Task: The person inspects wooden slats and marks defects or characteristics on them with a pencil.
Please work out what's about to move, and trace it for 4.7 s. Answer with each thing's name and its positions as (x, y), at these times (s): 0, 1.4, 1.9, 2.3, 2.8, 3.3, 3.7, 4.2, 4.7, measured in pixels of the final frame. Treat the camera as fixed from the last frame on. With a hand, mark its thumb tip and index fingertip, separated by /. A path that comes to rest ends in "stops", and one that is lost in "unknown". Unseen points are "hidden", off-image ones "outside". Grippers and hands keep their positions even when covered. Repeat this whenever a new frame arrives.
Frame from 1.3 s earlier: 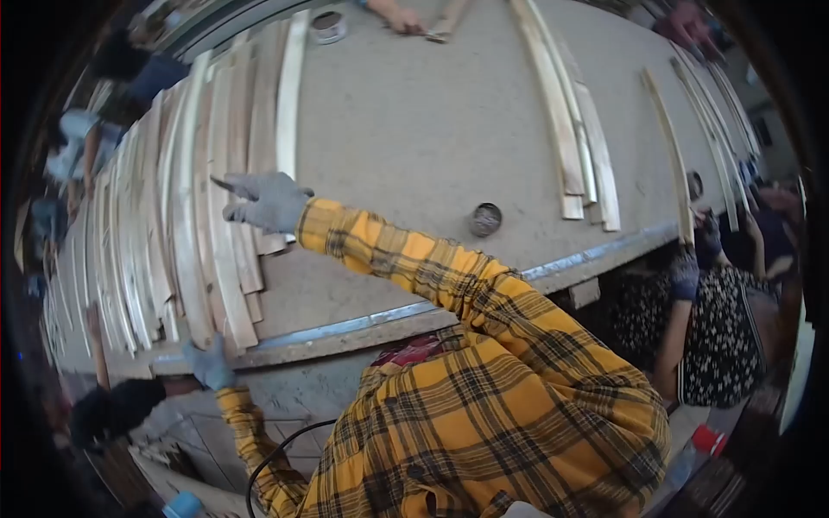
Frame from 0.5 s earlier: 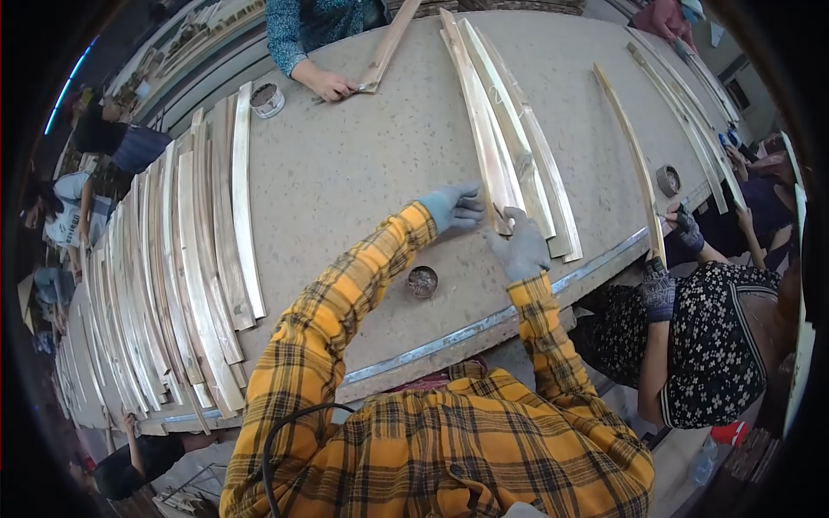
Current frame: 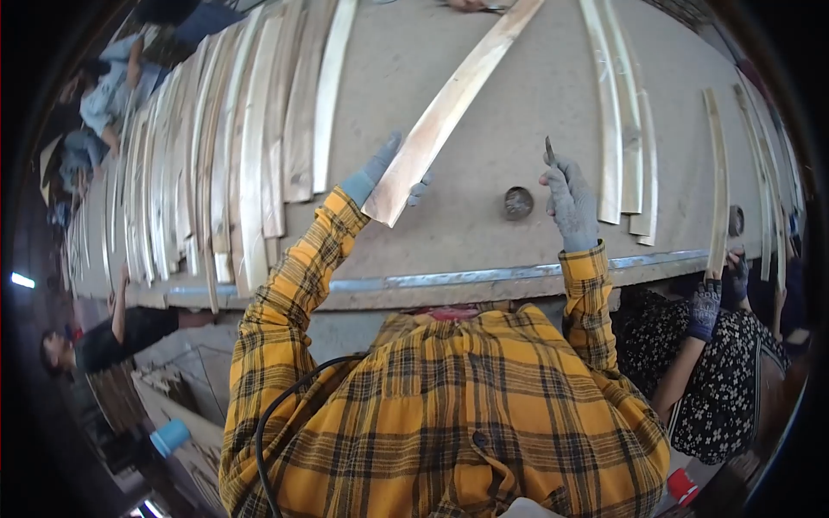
small metal putty knife: (549, 150) (429, 144) (409, 153) (404, 139) (398, 153) (400, 144) (393, 142) (391, 150) (518, 179)
wooden slat chalked with an X: (447, 106) (361, 172) (358, 168) (356, 174) (350, 178) (348, 181) (345, 183) (345, 183) (392, 191)
left hand: (407, 140)/(433, 158) (299, 305)/(280, 262) (290, 300)/(269, 257) (288, 314)/(284, 276) (285, 311)/(272, 272) (281, 318)/(279, 278) (277, 318)/(282, 283) (277, 315)/(283, 282) (301, 329)/(287, 316)
right hand: (545, 171)/(549, 158) (452, 165)/(446, 147) (430, 165)/(417, 148) (416, 161)/(408, 138) (425, 170)/(404, 149) (412, 168)/(402, 142) (408, 163)/(396, 143) (407, 169)/(395, 152) (541, 193)/(535, 180)

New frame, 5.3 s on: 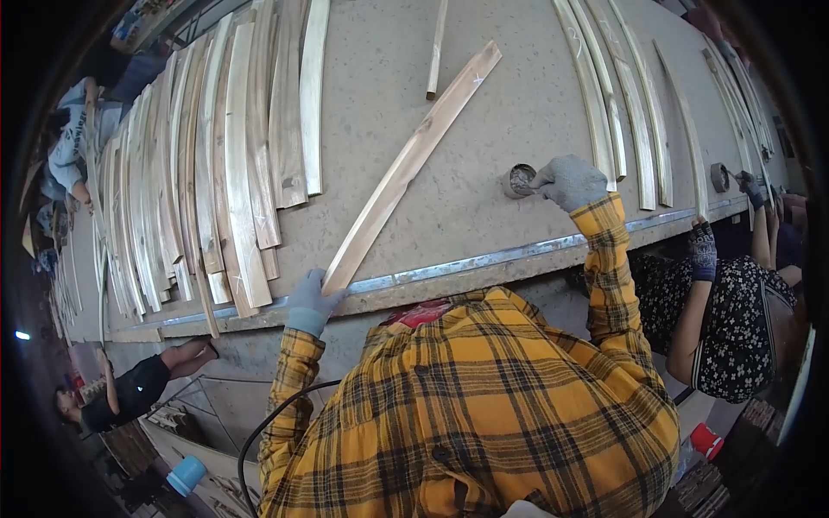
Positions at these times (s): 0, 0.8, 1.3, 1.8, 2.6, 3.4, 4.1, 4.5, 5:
small metal putty knife: (531, 183) (426, 153) (418, 153) (419, 143) (420, 144) (409, 156) (402, 164) stops
wooden slat chalked with an X: (409, 162) (384, 199) (385, 195) (379, 206) (375, 206) (373, 214) stops
left hand: (344, 292)/(326, 278) (320, 331)/(313, 297) (310, 326)/(305, 286) (321, 330)/(321, 326) (317, 326)/(318, 323) (320, 331)/(324, 329) (319, 330)/(323, 324) (321, 328)/(324, 321) (324, 325)/(325, 322)
right hand: (547, 190)/(543, 185) (449, 174)/(441, 156) (448, 171)/(435, 153) (439, 165)/(431, 145) (445, 168)/(429, 145) (429, 179)/(417, 158) (427, 184)/(412, 163) (422, 188)/(409, 169) (424, 193)/(411, 174)

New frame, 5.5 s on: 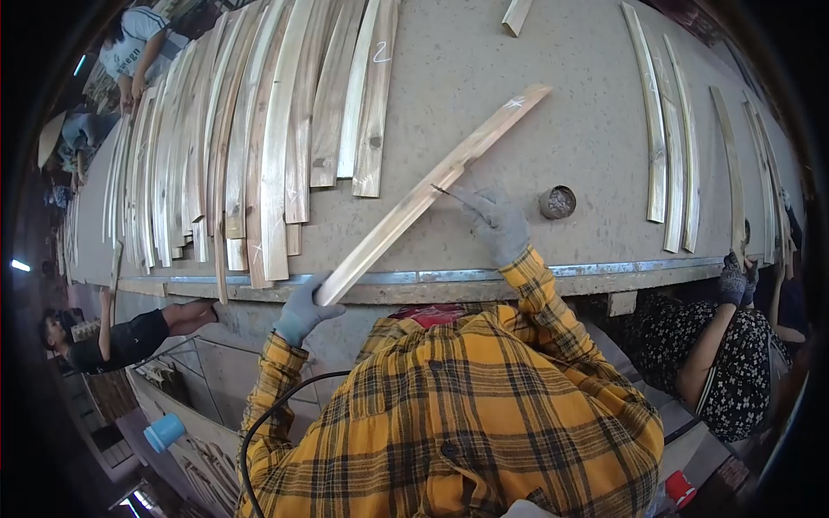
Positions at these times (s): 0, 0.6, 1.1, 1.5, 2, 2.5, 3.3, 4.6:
small metal putty knife: (442, 190) (430, 189) (422, 190) (423, 189) (478, 169) (469, 167) (466, 167) (620, 179)
wooden slat chalked with an X: (414, 205) (396, 221) (390, 225) (393, 222) (409, 207) (401, 215) (400, 212) (265, 51)
wooden slat chalked with a 2: (652, 110) (652, 110) (652, 110) (652, 110) (652, 110) (652, 110) (652, 110) (637, 94)
left hand: (346, 307)/(335, 284) (349, 296)/(326, 267) (347, 297)/(324, 262) (350, 293)/(326, 261) (355, 295)/(334, 261) (354, 296)/(330, 257) (352, 293)/(327, 255) (248, 119)/(224, 111)
right hand: (469, 212)/(458, 189) (459, 210)/(449, 189) (457, 216)/(434, 191) (454, 216)/(432, 192) (496, 194)/(490, 174) (494, 190)/(483, 173) (494, 191)/(481, 168) (623, 179)/(653, 167)

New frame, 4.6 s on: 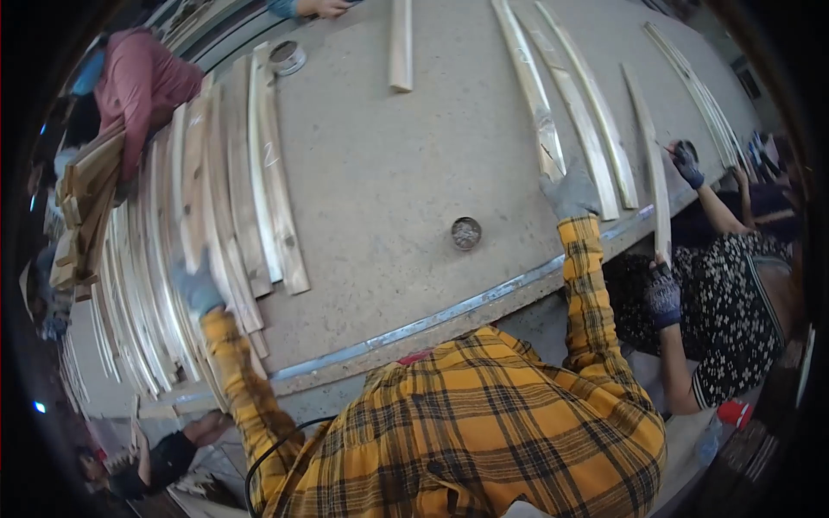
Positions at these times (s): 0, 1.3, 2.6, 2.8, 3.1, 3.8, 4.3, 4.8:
small metal putty knife: (545, 179) (407, 227) (372, 244) (381, 214) (387, 211) (393, 203) (381, 204) (380, 202)
wooden slat chalked with an X: (194, 181) (191, 262) (242, 307) (291, 271) (330, 279) (330, 274) (333, 272) (337, 272)
wooden slat chalked with a 2: (531, 91) (356, 212) (345, 202) stops
left hand: (201, 246)/(179, 243) (371, 314)/(378, 306) (295, 395)/(275, 356) (319, 410)/(308, 360) (329, 408)/(327, 359) (323, 407)/(321, 357) (320, 407)/(316, 354) (320, 405)/(313, 352)
right hand: (547, 178)/(574, 151) (429, 244)/(418, 226) (393, 266)/(378, 248) (403, 238)/(392, 216) (419, 234)/(398, 212) (429, 227)/(408, 205) (410, 224)/(391, 205) (413, 222)/(393, 205)

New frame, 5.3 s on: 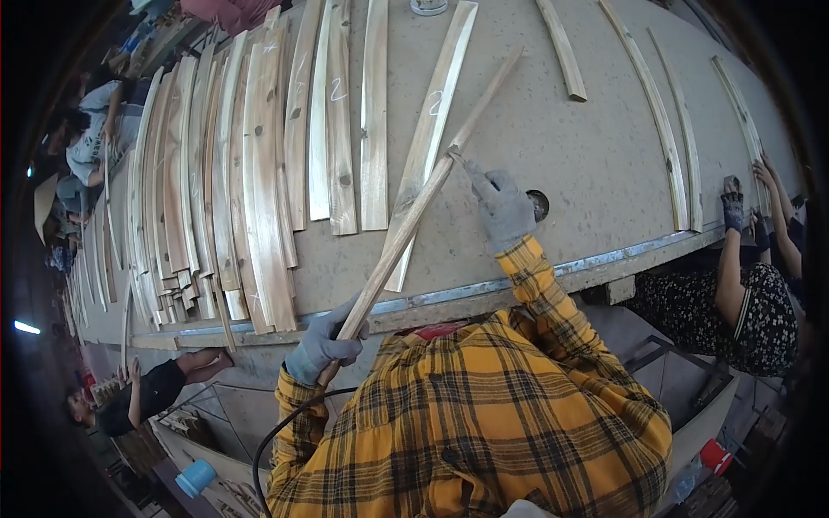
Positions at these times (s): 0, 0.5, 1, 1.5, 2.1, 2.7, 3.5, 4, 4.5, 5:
small metal putty knife: (457, 158) (452, 176) (459, 189) (508, 171) (529, 205) (484, 197) (412, 188) (392, 208) (408, 180) (403, 187)
wooden slat chalked with an X: (417, 210) (417, 209) (410, 202) (216, 210) (226, 198) stops
wooden slat chalked with a 2: (425, 142) (425, 142) (425, 142) (425, 142) (425, 163) (430, 164) (414, 150) (412, 147) (405, 148) (418, 143)
left hand: (359, 351)/(366, 296) (359, 347)/(358, 291) (352, 341)/(342, 285) (243, 283)/(206, 262) (416, 279)/(390, 250) (417, 281)/(387, 235) (394, 272)/(364, 220) (391, 274)/(361, 222) (383, 273)/(354, 219) (397, 274)/(363, 218)
right hand: (481, 192)/(470, 166) (483, 200)/(466, 173) (487, 207)/(468, 185) (531, 193)/(522, 173) (544, 197)/(544, 193) (526, 204)/(524, 199) (443, 205)/(430, 189) (432, 218)/(412, 203) (442, 205)/(425, 188) (438, 211)/(416, 189)

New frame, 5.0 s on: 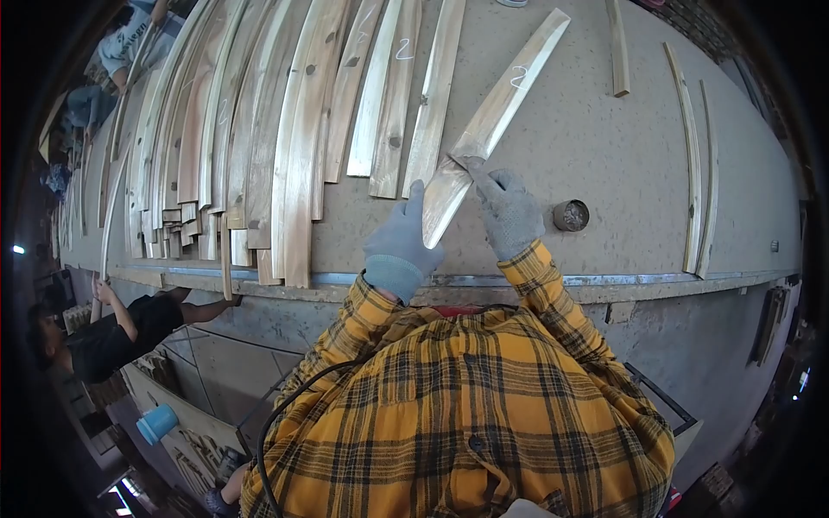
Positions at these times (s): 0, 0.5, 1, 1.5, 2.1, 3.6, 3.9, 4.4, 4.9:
small metal putty knife: (460, 162) (440, 172) (464, 163) (443, 179) (482, 157) (453, 164) (450, 179) (459, 167) (457, 173)
wooden slat chalked with a 2: (490, 123) (490, 120) (493, 124) (495, 124) (497, 126) (483, 142) (480, 138) stops
left hand: (434, 248)/(412, 183) (433, 248)/(410, 183) (433, 249)/(410, 183) (433, 249)/(412, 182) (431, 245)/(411, 180) (434, 237)/(424, 206) (436, 240)/(421, 213) (425, 238)/(413, 202) (417, 235)/(414, 192)
right hand: (489, 194)/(472, 167) (479, 201)/(458, 173) (497, 191)/(481, 164) (480, 205)/(462, 182) (507, 190)/(493, 165) (484, 199)/(469, 167) (484, 211)/(463, 181) (499, 200)/(480, 171) (493, 210)/(472, 181)

